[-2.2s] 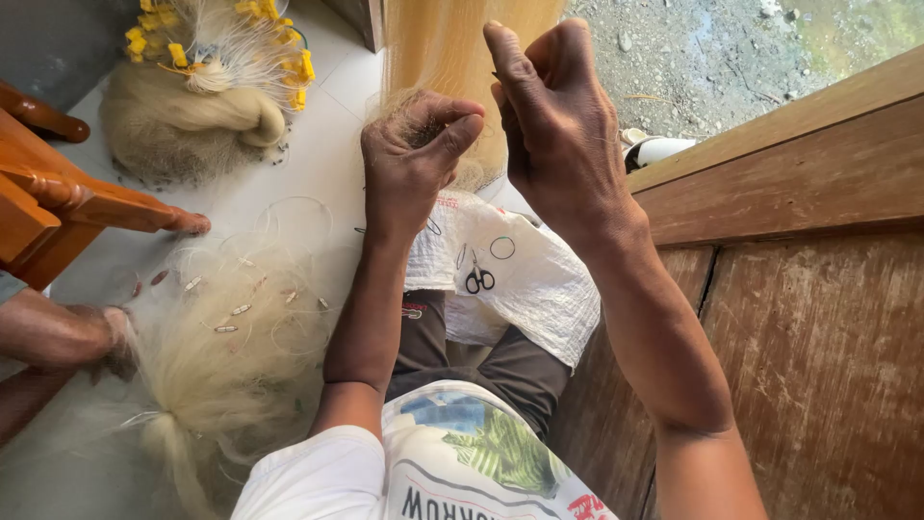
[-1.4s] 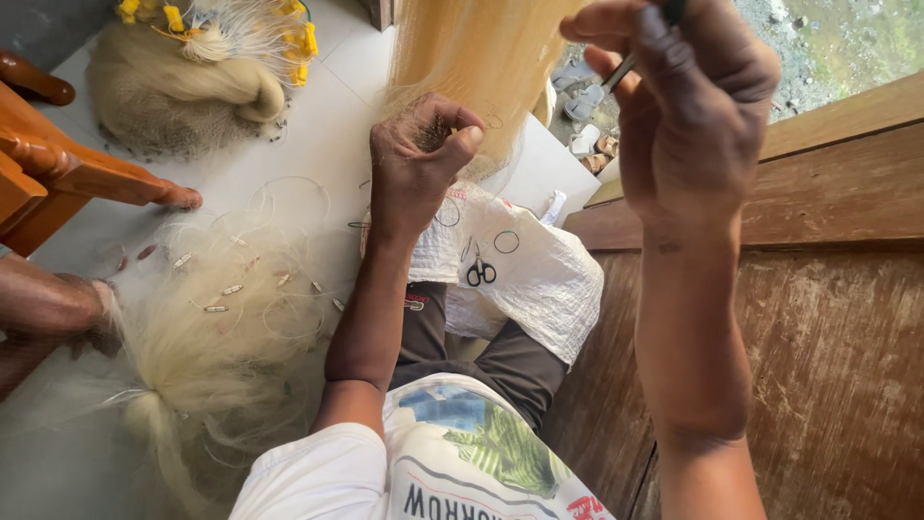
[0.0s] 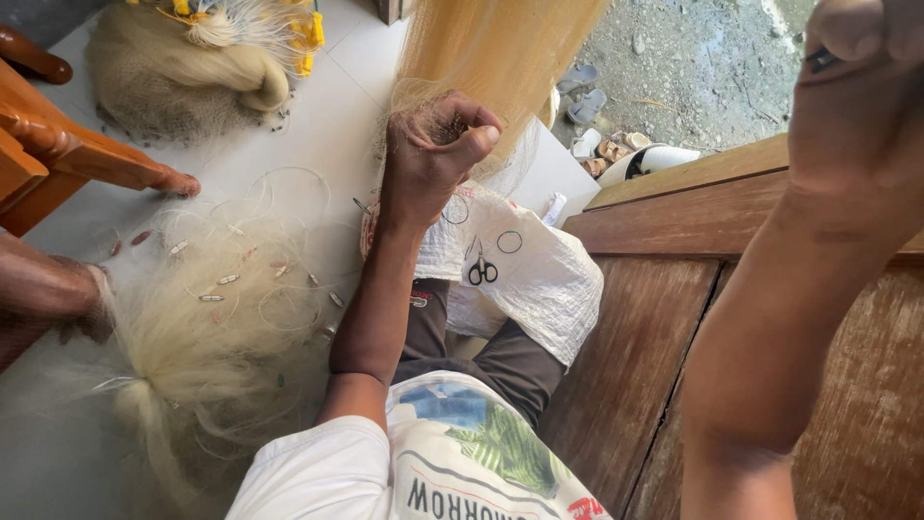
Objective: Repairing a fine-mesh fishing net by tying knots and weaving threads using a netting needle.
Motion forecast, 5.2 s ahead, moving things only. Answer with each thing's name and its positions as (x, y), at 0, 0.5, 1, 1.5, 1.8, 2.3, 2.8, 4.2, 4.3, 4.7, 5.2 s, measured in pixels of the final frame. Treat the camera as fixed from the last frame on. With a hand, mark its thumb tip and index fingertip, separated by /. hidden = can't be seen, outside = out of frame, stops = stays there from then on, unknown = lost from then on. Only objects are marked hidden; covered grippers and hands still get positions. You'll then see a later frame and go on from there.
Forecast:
black netting needle: hidden (839, 59) (564, 120) (521, 125) (522, 126) (522, 125) (474, 272) (558, 202) (551, 215) (533, 247) (511, 264)
golden fine-mesh fishing net: (488, 61) (493, 63) (492, 53) (495, 52) (491, 55) (495, 54) (501, 41) (497, 52) (496, 52) (496, 60) (496, 63)

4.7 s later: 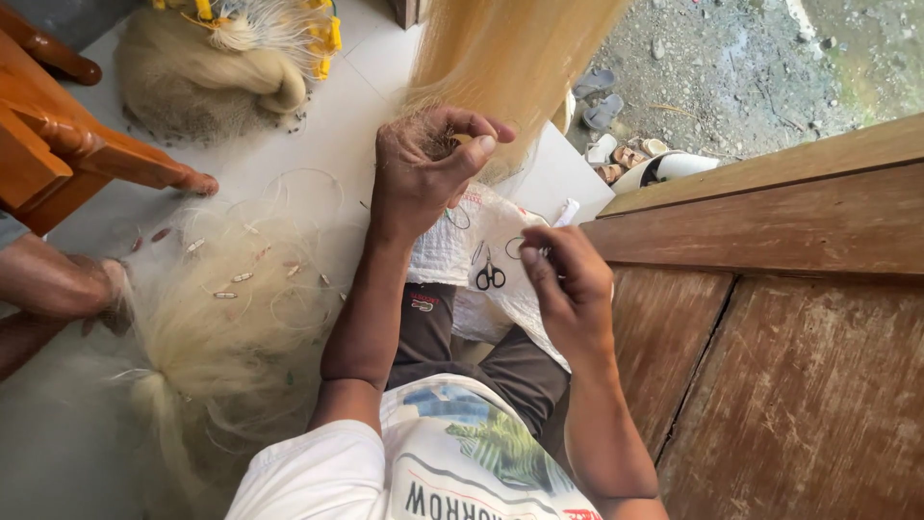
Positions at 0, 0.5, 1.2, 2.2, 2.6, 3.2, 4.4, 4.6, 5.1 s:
black netting needle: (540, 251) (518, 268) hidden (626, 143) (658, 83) (595, 181) (395, 97) (442, 107) (524, 125)
golden fine-mesh fishing net: (505, 64) (505, 66) (502, 68) (499, 71) (500, 57) (505, 67) (551, 27) (466, 59) (508, 45)
left hand: (488, 141)/(489, 139) (489, 147)/(491, 141) (490, 145)/(490, 140) (441, 125)/(434, 116) (438, 126)/(432, 117) (433, 112)/(411, 96) (475, 130)/(447, 87) (464, 127)/(413, 109) (474, 134)/(417, 111)
right hand: (530, 247)/(525, 233) (497, 263)/(492, 258) (499, 287)/(489, 287) (609, 139)/(609, 147) (642, 83)/(637, 93) (581, 189)/(574, 190) (391, 121)/(424, 126) (484, 30)/(478, 29) (527, 136)/(516, 113)

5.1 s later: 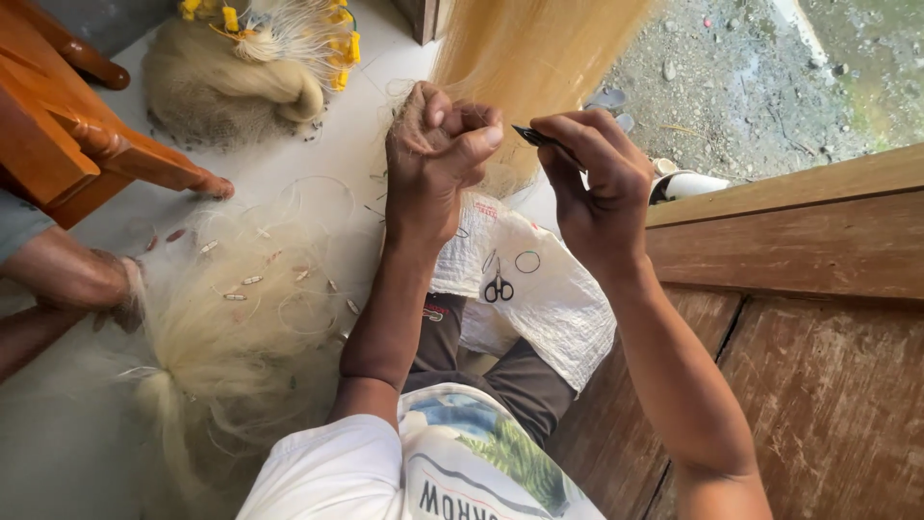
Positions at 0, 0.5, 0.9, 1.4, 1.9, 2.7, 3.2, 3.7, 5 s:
black netting needle: (540, 139) (537, 141) (526, 133) (522, 128) (527, 133) (533, 140) (540, 140) (619, 191) (571, 275)
golden fine-mesh fishing net: (528, 61) (527, 64) (525, 60) (520, 64) (525, 73) (521, 73) (519, 70) (524, 78) (515, 83)
left hand: (491, 145)/(436, 121) (503, 156)/(456, 127) (500, 150)/(454, 125) (508, 139)/(461, 125) (498, 153)/(447, 127) (501, 160)/(456, 130) (521, 149)/(472, 125) (513, 173)/(456, 140) (507, 165)/(469, 143)
right hand: (542, 149)/(533, 126) (543, 143)/(546, 106) (513, 143)/(504, 113) (491, 133)/(494, 128) (631, 165)/(630, 150) (531, 148)/(534, 133) (537, 145)/(538, 124) (598, 186)/(610, 168) (549, 268)/(551, 257)

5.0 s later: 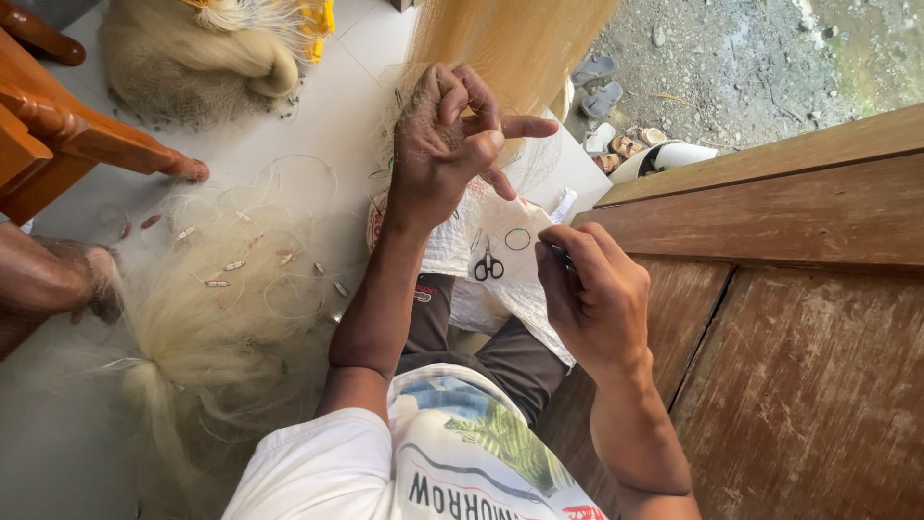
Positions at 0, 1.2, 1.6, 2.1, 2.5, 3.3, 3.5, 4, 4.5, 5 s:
black netting needle: (562, 256) (530, 274) (508, 277) (511, 271) (597, 247) (593, 139) (585, 139) (582, 131) (575, 125) (540, 132)
left hand: (493, 143)/(452, 121) (489, 120)/(521, 105) (521, 120)/(546, 116) (497, 117)/(504, 105) (506, 133)/(507, 132) (520, 150)/(523, 141) (519, 132)/(531, 126) (517, 96)/(550, 115) (519, 122)/(538, 116) (520, 134)/(534, 132)
right hand: (540, 249)/(541, 238) (514, 270)/(506, 257) (495, 278)/(484, 263) (496, 269)/(487, 256) (581, 251)/(586, 215) (586, 140)/(549, 127) (585, 145)/(548, 131) (584, 135)/(558, 128) (581, 124)/(556, 128) (573, 123)/(538, 126)

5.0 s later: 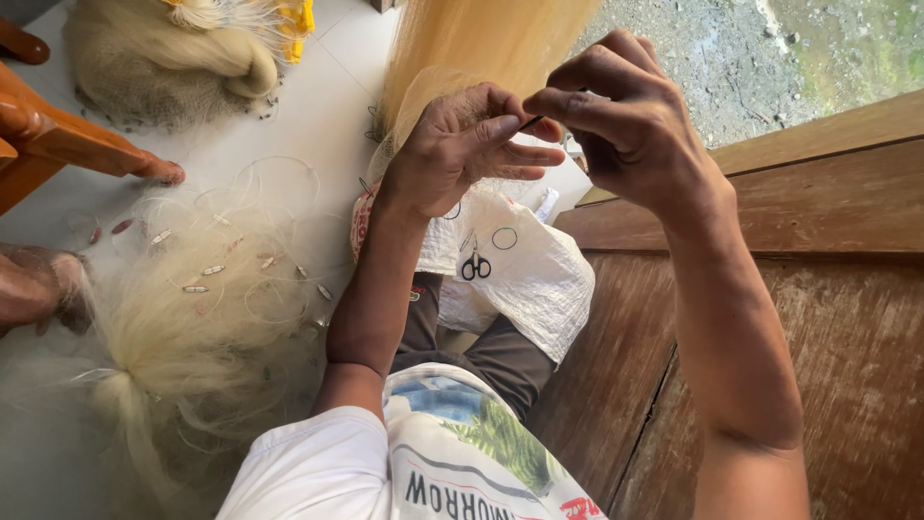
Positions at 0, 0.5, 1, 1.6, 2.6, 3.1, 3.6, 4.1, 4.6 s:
black netting needle: (528, 124) (488, 184) (507, 164) (532, 139) (547, 161) (554, 172) (575, 212) (570, 236) (540, 254)
left hand: (510, 126)/(523, 124) (507, 131)/(525, 130) (508, 124)/(523, 133) (507, 121)/(526, 128) (502, 118)/(499, 121) (500, 124)/(496, 126) (501, 131)/(496, 129) (506, 138)/(504, 137) (507, 140)/(500, 144)
right hand: (561, 116)/(527, 118) (480, 161)/(476, 169) (454, 339)/(451, 327) (528, 153)/(529, 131) (570, 180)/(565, 156) (535, 167)/(543, 148) (547, 209)/(540, 204) (547, 234)/(539, 226) (516, 247)/(503, 244)

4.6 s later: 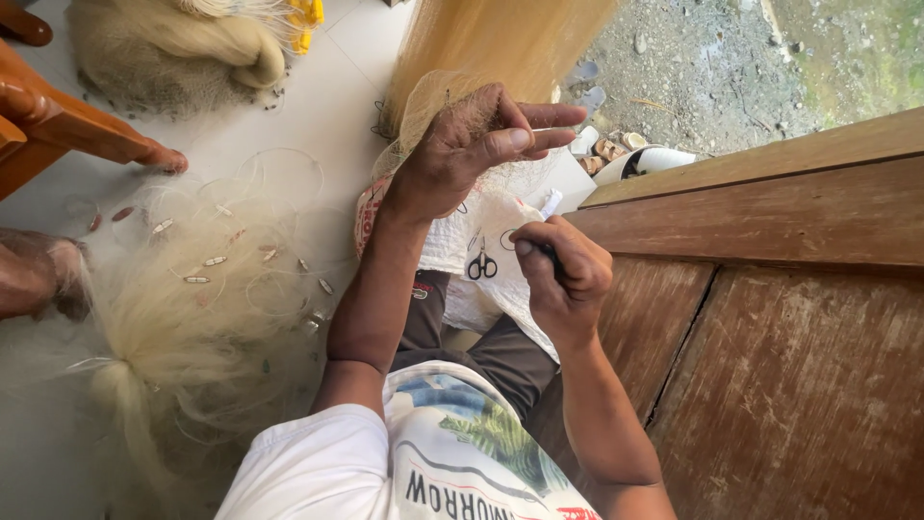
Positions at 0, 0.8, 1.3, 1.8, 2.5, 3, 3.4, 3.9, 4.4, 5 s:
black netting needle: (547, 254) (531, 286) (630, 209) (664, 152) (541, 201) (577, 192) (535, 174) (546, 222) (546, 218) (591, 128)
golden fine-mesh fishing net: (497, 52) (487, 59) (491, 39) (487, 29) (504, 34) (503, 37) (503, 38) (492, 38) (523, 15) outside
left hand: (519, 139)/(512, 143) (511, 166)/(500, 164) (497, 123)/(489, 125) (477, 89)/(484, 93) (510, 90)/(522, 94) (506, 93)/(521, 84) (504, 93)/(541, 99) (486, 79)/(521, 53) (471, 76)/(475, 80) (485, 95)/(486, 105)
right hand: (523, 247)/(510, 244) (513, 286)/(498, 281) (607, 212)/(602, 210) (644, 155)/(638, 155) (520, 209)/(510, 199) (538, 174)/(558, 149) (505, 153)/(505, 145) (516, 204)/(520, 205) (517, 201)/(517, 197) (531, 113)/(534, 96)

